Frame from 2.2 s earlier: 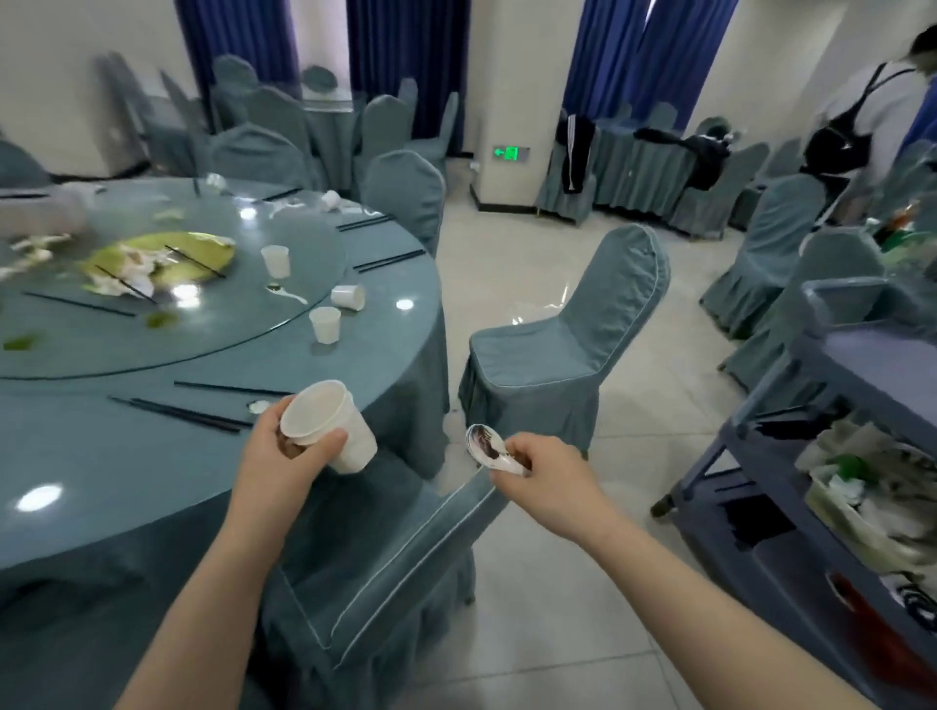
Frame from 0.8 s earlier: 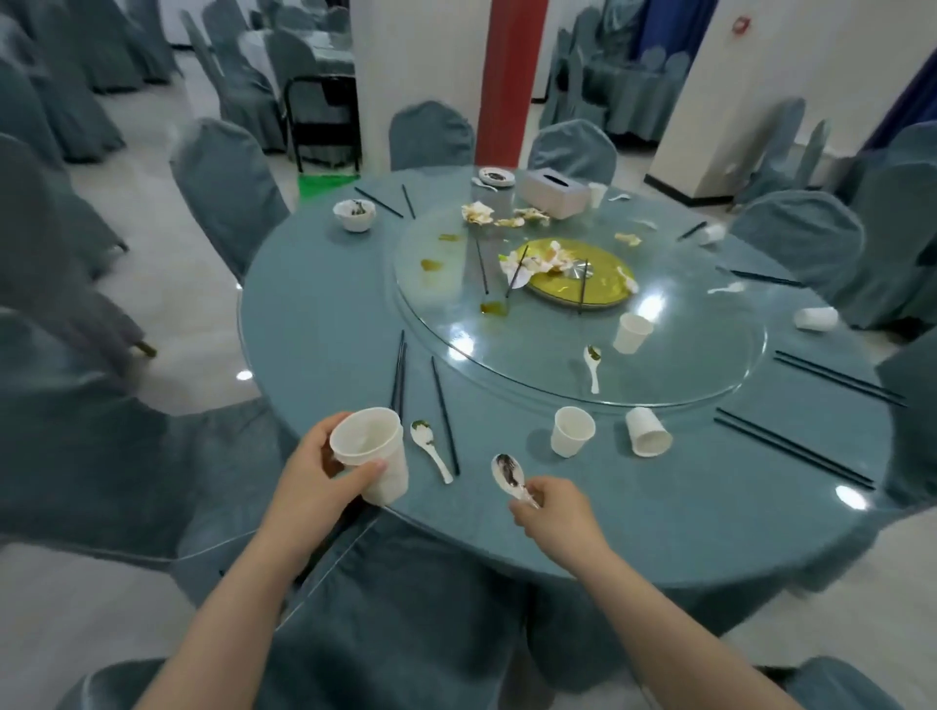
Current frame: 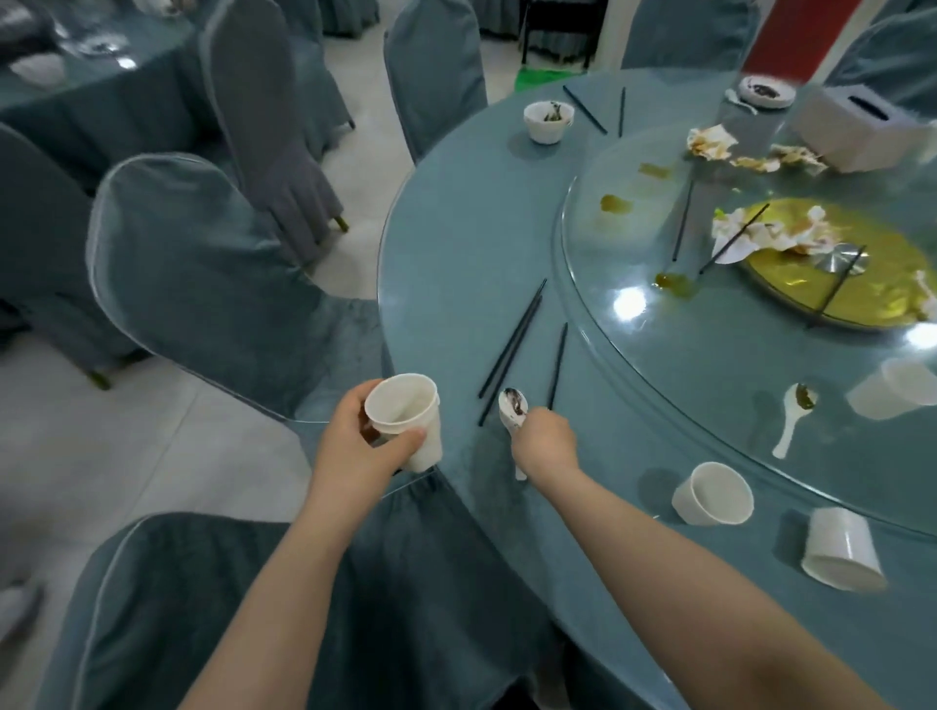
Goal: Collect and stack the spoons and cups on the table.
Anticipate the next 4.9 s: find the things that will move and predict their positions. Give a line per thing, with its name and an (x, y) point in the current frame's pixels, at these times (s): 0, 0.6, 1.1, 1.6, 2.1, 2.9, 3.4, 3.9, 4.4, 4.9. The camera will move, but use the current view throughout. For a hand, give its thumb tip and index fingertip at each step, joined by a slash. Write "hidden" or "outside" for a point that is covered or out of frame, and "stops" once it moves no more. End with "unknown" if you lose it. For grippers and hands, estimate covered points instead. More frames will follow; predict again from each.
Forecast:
stack of white cups: (407, 419) (469, 464) (709, 455) (731, 489) (752, 462) outside (909, 403) (818, 421) (817, 479) (876, 527)
stack of white spoons: (512, 408) (569, 420) (819, 420) (813, 393) (805, 407) outside outside (902, 532) (860, 533) (902, 580)
white cup: (842, 549) (842, 549) (842, 549) (842, 549) (842, 549) (842, 549) (842, 549) (842, 549) (810, 550) (836, 580)
left hand: (422, 433)/(397, 385) (481, 481)/(461, 428) (719, 498)/(702, 432) (742, 527)/(730, 460) (768, 498)/(765, 439) outside (924, 434)/(902, 375) (842, 459)/(808, 393) (848, 526)/(800, 448) (885, 574)/(876, 498)
right hand: (520, 432)/(525, 434) (599, 459)/(581, 452) (845, 455)/(830, 465) (804, 412)/(808, 421) (834, 455)/(820, 436) outside outside (872, 583)/(891, 546) (844, 570)/(846, 568) (879, 591)/(882, 611)

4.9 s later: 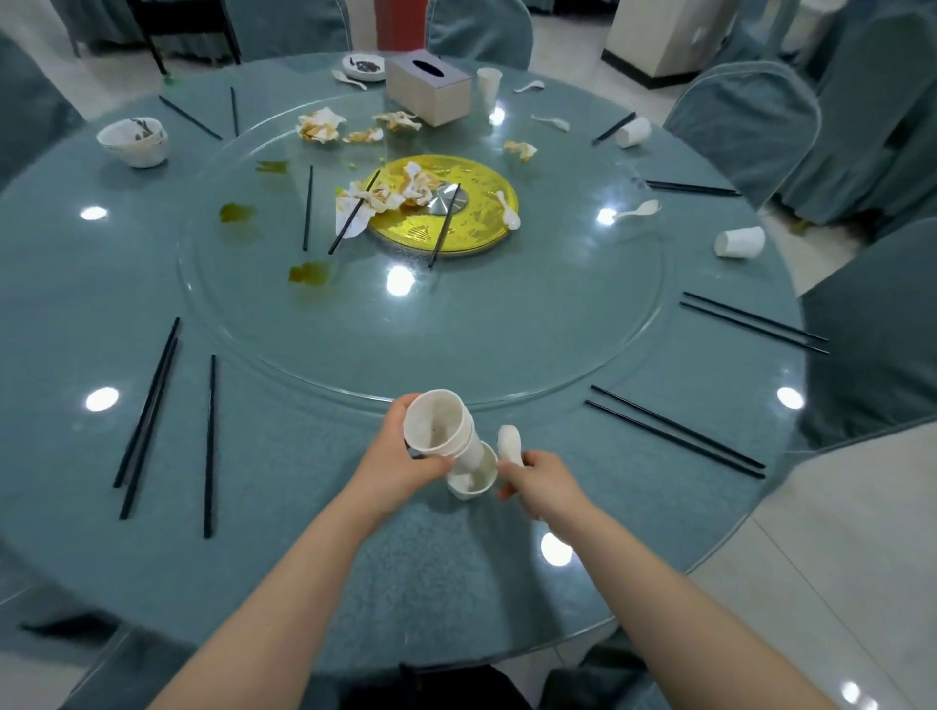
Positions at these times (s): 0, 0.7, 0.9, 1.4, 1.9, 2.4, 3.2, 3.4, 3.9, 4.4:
stack of white cups: (442, 429) (470, 448) (477, 391) (505, 256) (490, 234) (488, 236) (518, 232) (535, 227) (545, 228) (544, 232)
stack of white spoons: (509, 447) (590, 413) (606, 357) (591, 250) (514, 218) (513, 235) (602, 209) (627, 209) (618, 226) (601, 211)
white ceramic spoon: (508, 212) (508, 212) (508, 212) (508, 212) (508, 212) (511, 249) hidden hidden hidden hidden
white ceramic spoon: (640, 209) (640, 209) (640, 209) (640, 209) (640, 209) (640, 209) (640, 209) (640, 209) (606, 208) hidden
left hand: (455, 463)/(438, 406) (487, 487)/(469, 429) (500, 425)/(475, 375) (534, 279)/(498, 245) (518, 248)/(487, 225) (518, 246)/(481, 230) (544, 246)/(513, 225) (559, 244)/(531, 218) (570, 242)/(536, 220) (565, 252)/(542, 220)
right hand: (500, 463)/(505, 477) (596, 438)/(589, 426) (612, 377)/(606, 378) (605, 256)/(605, 258) (537, 216)/(511, 202) (525, 234)/(526, 239) (600, 223)/(609, 220) (633, 219)/(634, 220) (616, 228)/(620, 235) (599, 219)/(614, 215)

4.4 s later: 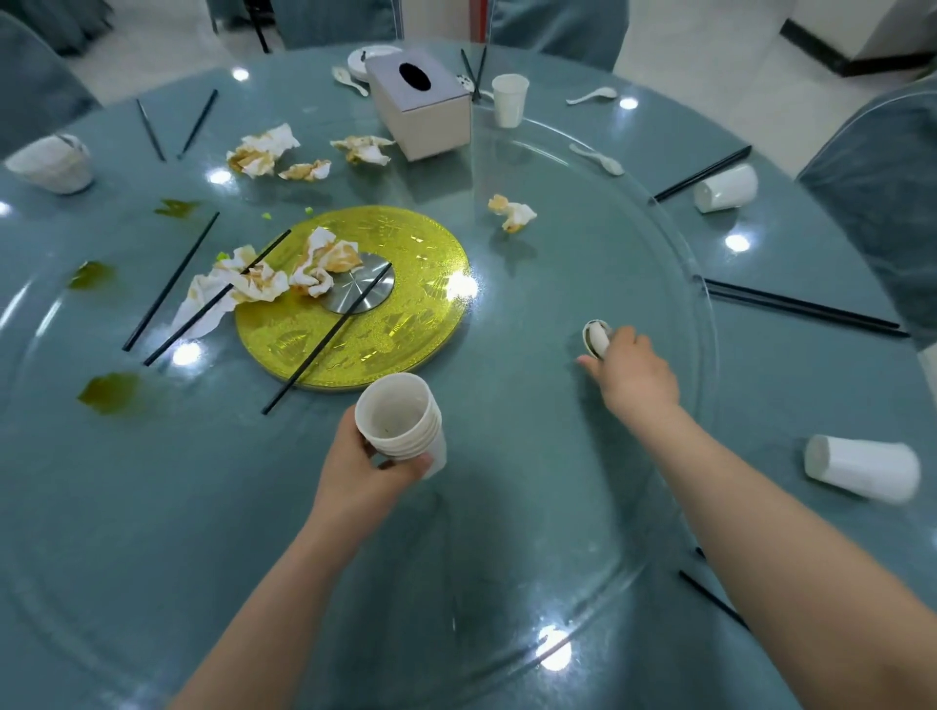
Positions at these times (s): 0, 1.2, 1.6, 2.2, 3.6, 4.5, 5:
stack of white cups: (403, 422) (436, 587) (627, 547) (760, 515) (930, 478) hidden hidden
stack of white spoons: (596, 340) (747, 587) (936, 499) (865, 477) outside hidden hidden
white cup: (862, 468) (862, 468) (862, 468) (851, 450) hidden hidden hidden
left hand: (435, 464)/(404, 399) (473, 657)/(437, 551) (690, 615)/(615, 511) (817, 564)/(739, 480) outside/(914, 461) unknown
right hand: (586, 355)/(621, 348) (717, 622)/(737, 635) (936, 523)/(922, 540) (884, 488)/(883, 487) outside unknown

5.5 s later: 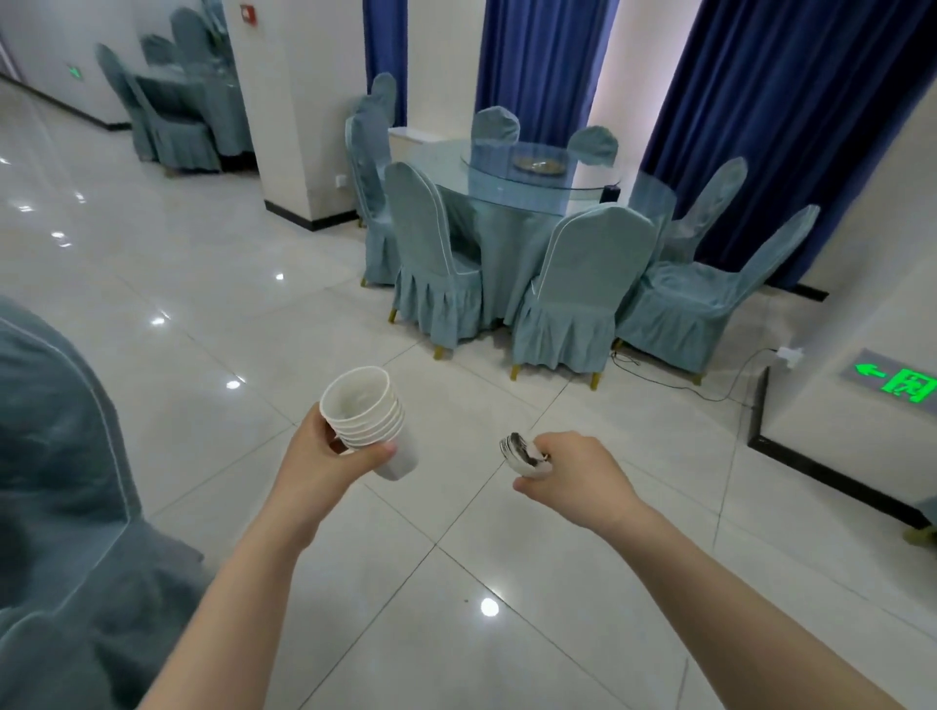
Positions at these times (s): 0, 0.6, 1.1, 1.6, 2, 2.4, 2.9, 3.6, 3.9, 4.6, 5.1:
stack of white cups: (369, 419) (272, 292) (115, 232) outside outside outside outside outside outside outside outside
stack of white spoons: (524, 455) (387, 299) (239, 234) (83, 202) outside outside outside outside outside outside outside
left hand: (394, 448)/(373, 395) (305, 304)/(264, 282) (150, 243)/(107, 219) outside outside outside outside outside outside outside outside
right hand: (521, 478)/(548, 478) (393, 309)/(387, 298) (246, 246)/(239, 235) (96, 213)/(88, 208) outside outside outside outside outside outside outside

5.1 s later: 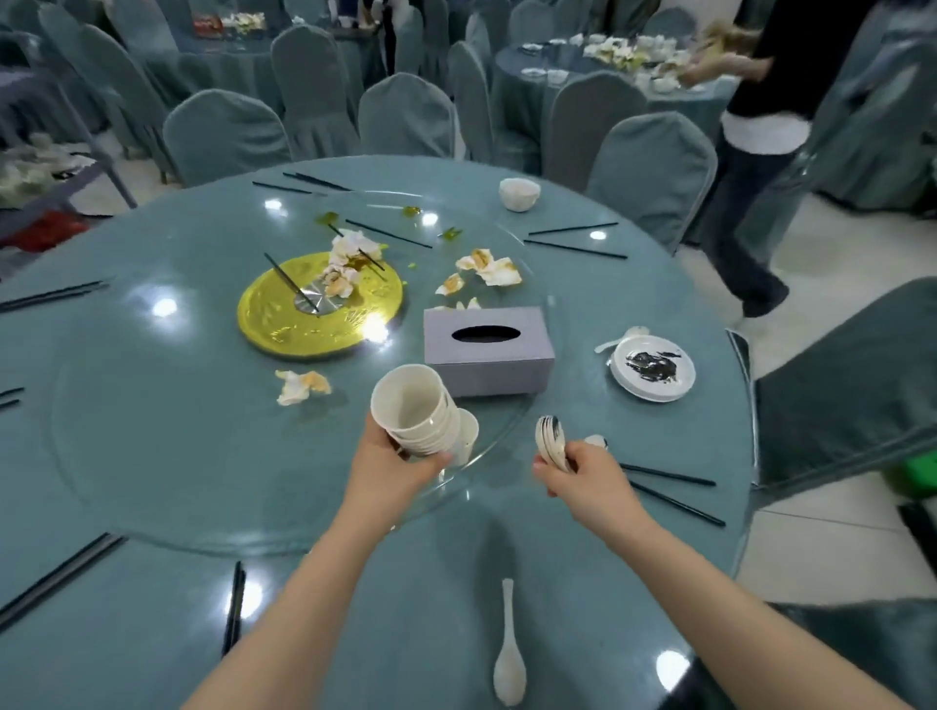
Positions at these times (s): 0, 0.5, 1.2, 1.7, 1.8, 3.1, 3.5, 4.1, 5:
stack of white cups: (417, 413) (454, 411) (497, 451) (476, 422) (443, 426) (261, 625) (225, 631) (133, 603) (509, 398)
stack of white spoons: (552, 442) (589, 462) (645, 515) (617, 487) (570, 506) (459, 586) (450, 584) (353, 555) (611, 485)
white ceramic spoon: (343, 547) (343, 547) (343, 547) (343, 547) (343, 547) (343, 547) (343, 547) (343, 547) (578, 477)
left hand: (450, 460)/(419, 411) (473, 455)/(446, 406) (521, 505)/(501, 464) (497, 473)/(479, 435) (472, 473)/(450, 437) (315, 665)/(293, 622) (289, 663)/(251, 618) (198, 640)/(168, 599) (538, 444)/(514, 409)
right hand: (535, 463)/(541, 473) (575, 487)/(580, 497) (642, 546)/(643, 552) (618, 519)/(618, 522) (574, 533)/(581, 534) (470, 596)/(470, 575) (475, 581)/(465, 563) (386, 543)/(372, 531) (619, 504)/(617, 501)

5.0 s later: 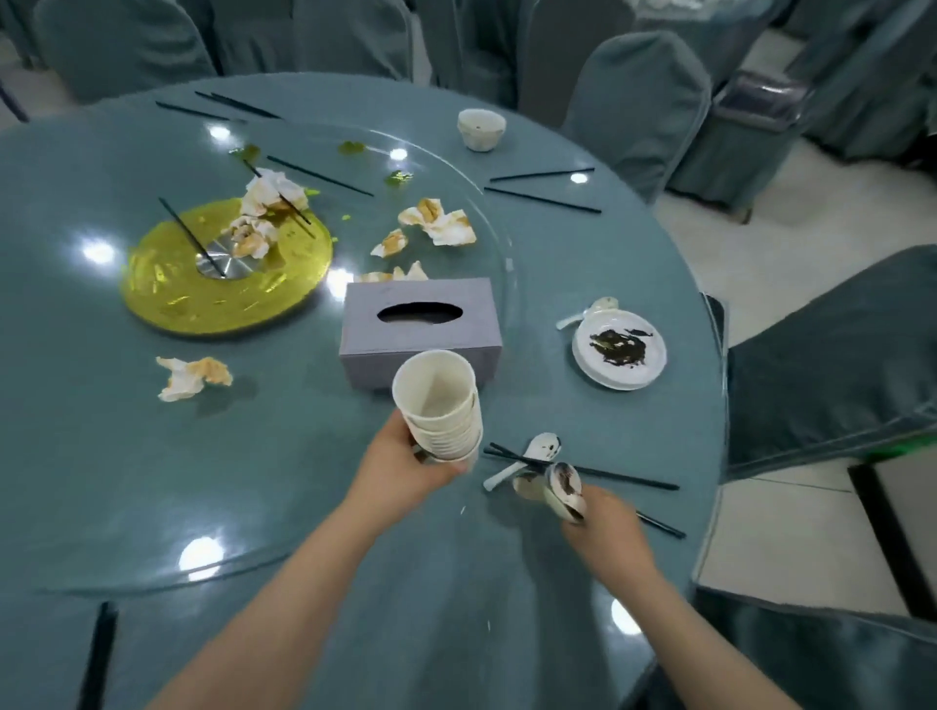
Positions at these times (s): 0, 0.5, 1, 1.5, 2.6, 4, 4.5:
stack of white cups: (439, 405) (576, 355) (568, 366) stops
stack of white spoons: (564, 492) (654, 431) (632, 422) (623, 414) (631, 406) (606, 423) (607, 419)
white ceramic spoon: (527, 485) (619, 425) (603, 421) (601, 422) (608, 435) hidden hidden
white ceramic spoon: (530, 457) (530, 457) (530, 457) (530, 457) (548, 458) (542, 457) (598, 446)
left hand: (472, 466)/(447, 417) (585, 401)/(559, 362) (569, 418)/(547, 370) (536, 463)/(528, 437) (534, 462)/(533, 461) (529, 463)/(529, 467) (579, 467)/(579, 462)
right hand: (571, 515)/(570, 510) (653, 455)/(659, 455) (614, 444)/(636, 438) (612, 442)/(622, 408) (635, 424)/(632, 413) (610, 435)/(618, 420) (602, 448)/(610, 459)

